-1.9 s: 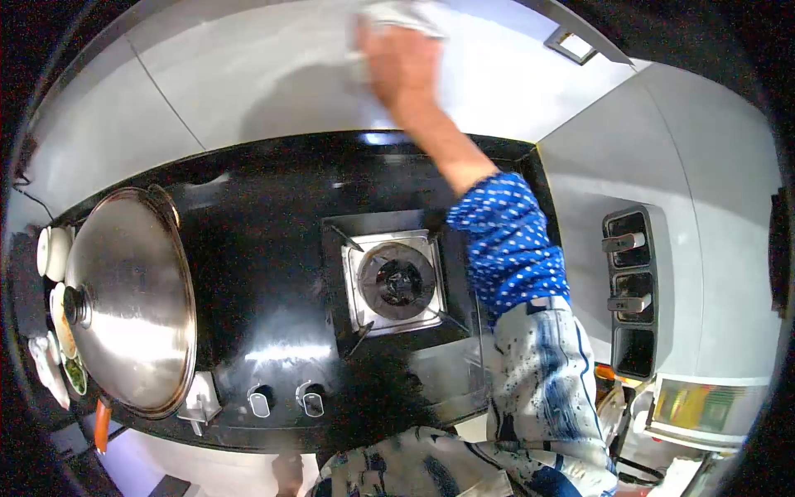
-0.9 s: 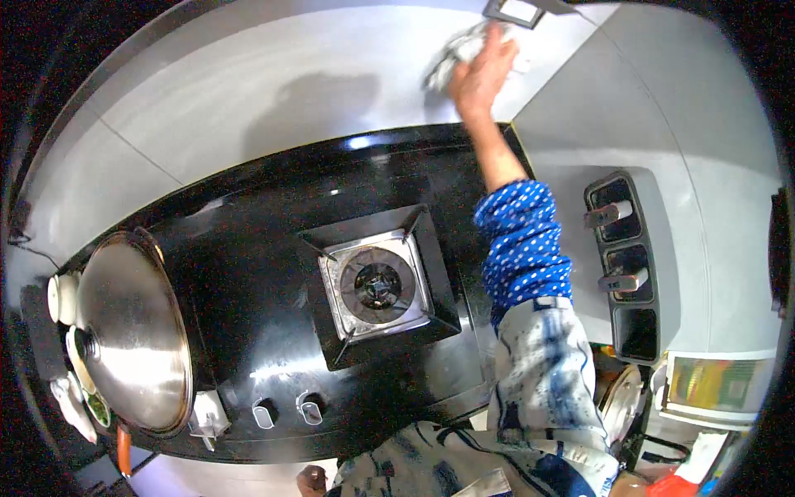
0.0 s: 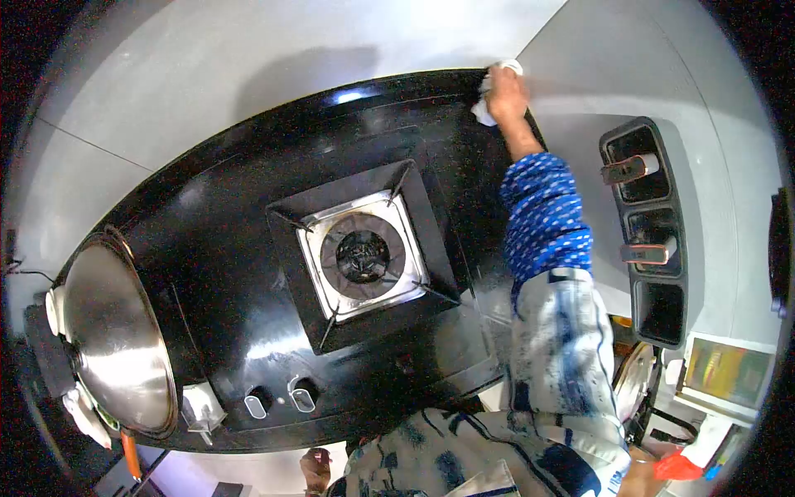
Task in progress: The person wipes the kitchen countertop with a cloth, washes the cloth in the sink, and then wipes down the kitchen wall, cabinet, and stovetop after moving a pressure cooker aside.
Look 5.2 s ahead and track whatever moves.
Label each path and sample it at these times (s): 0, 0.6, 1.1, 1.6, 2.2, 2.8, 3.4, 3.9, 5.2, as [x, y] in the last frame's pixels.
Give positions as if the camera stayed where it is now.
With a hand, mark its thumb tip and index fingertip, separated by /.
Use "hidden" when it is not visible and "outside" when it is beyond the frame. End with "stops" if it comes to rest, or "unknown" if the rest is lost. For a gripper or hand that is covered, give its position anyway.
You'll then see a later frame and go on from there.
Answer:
white cleaning cloth: [496, 89] [505, 40] [515, 21] [516, 79] [561, 250] [299, 107] [334, 133] [484, 115] [226, 91]
right hand: [481, 85]/[481, 72] [497, 46]/[512, 25] [481, 24]/[509, 7] [495, 83]/[495, 73] [561, 240]/[579, 216] [309, 119]/[284, 117] [331, 142]/[308, 133] [469, 115]/[457, 98] [217, 92]/[208, 68]

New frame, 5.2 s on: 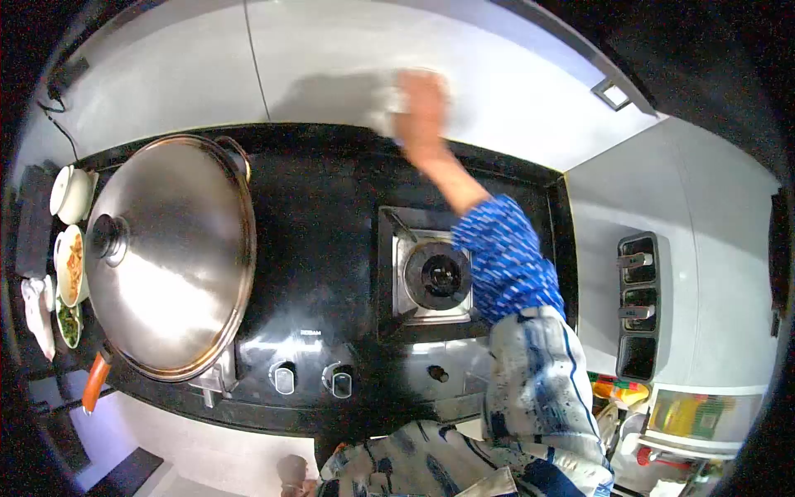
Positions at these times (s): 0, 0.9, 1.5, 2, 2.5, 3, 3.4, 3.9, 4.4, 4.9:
white cleaning cloth: [406, 103] [519, 58] [432, 21] [113, 54] [209, 16] [144, 80] [307, 58] [278, 111] [413, 143] [261, 130]
left hand: [300, 458]/[302, 458] [299, 457]/[299, 456] [309, 458]/[306, 460] [306, 468]/[304, 470] [322, 471]/[316, 471] [302, 470]/[302, 471] [304, 472]/[301, 471] [286, 478]/[285, 472] [296, 474]/[301, 478] [274, 465]/[277, 468]
right hand: [397, 98]/[404, 76] [490, 53]/[518, 29] [414, 39]/[402, 14] [115, 74]/[111, 68] [202, 48]/[200, 30] [153, 98]/[142, 96] [311, 77]/[293, 72] [282, 137]/[268, 131] [412, 154]/[406, 135] [258, 152]/[246, 134]

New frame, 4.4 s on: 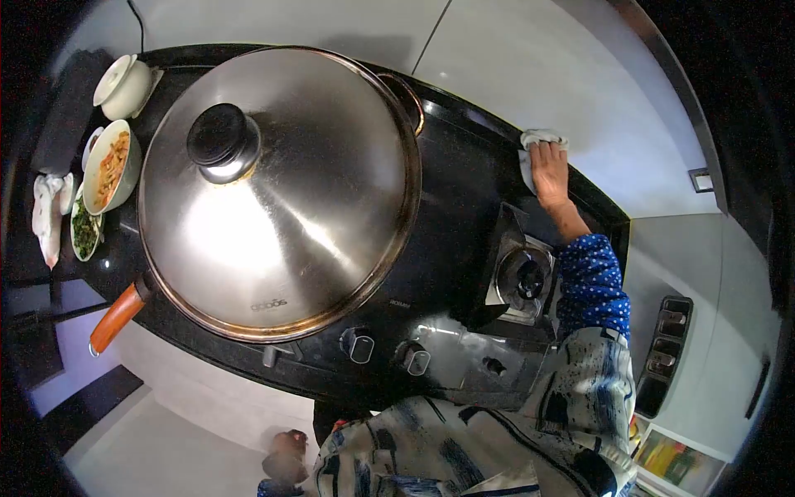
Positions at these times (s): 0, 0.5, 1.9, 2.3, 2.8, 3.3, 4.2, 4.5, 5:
white cleaning cloth: [540, 152] [409, 81] [607, 199] [414, 111] [587, 219] [487, 148] [575, 306] [584, 223] [461, 156]
left hand: [300, 434]/[303, 438] [286, 424]/[288, 427] [307, 410]/[310, 417] [310, 434]/[308, 441] [318, 425]/[315, 430] [292, 423]/[293, 428] [291, 402]/[296, 412] [302, 424]/[304, 430] [300, 427]/[303, 432]
right hand: [535, 161]/[536, 142] [399, 103]/[390, 79] [595, 202]/[597, 182] [403, 135]/[387, 122] [577, 220]/[572, 201] [474, 168]/[467, 155] [570, 298]/[571, 289] [574, 201]/[571, 198] [447, 170]/[440, 163]

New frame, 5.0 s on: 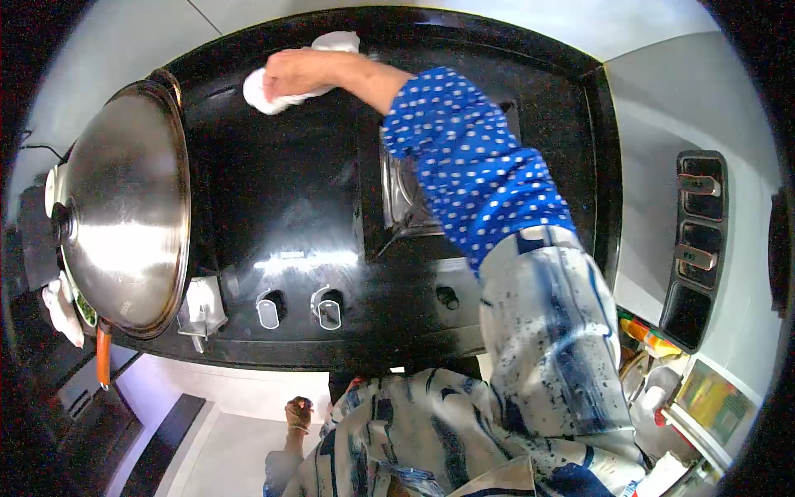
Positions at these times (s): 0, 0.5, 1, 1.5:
white cleaning cloth: [296, 72] [497, 79] [549, 280] [566, 124]
left hand: [304, 396]/[308, 401] [297, 388]/[303, 395] [299, 377]/[301, 382] [299, 386]/[302, 390]
right hand: [282, 96]/[281, 92] [492, 83]/[484, 75] [534, 288]/[534, 269] [533, 94]/[527, 84]

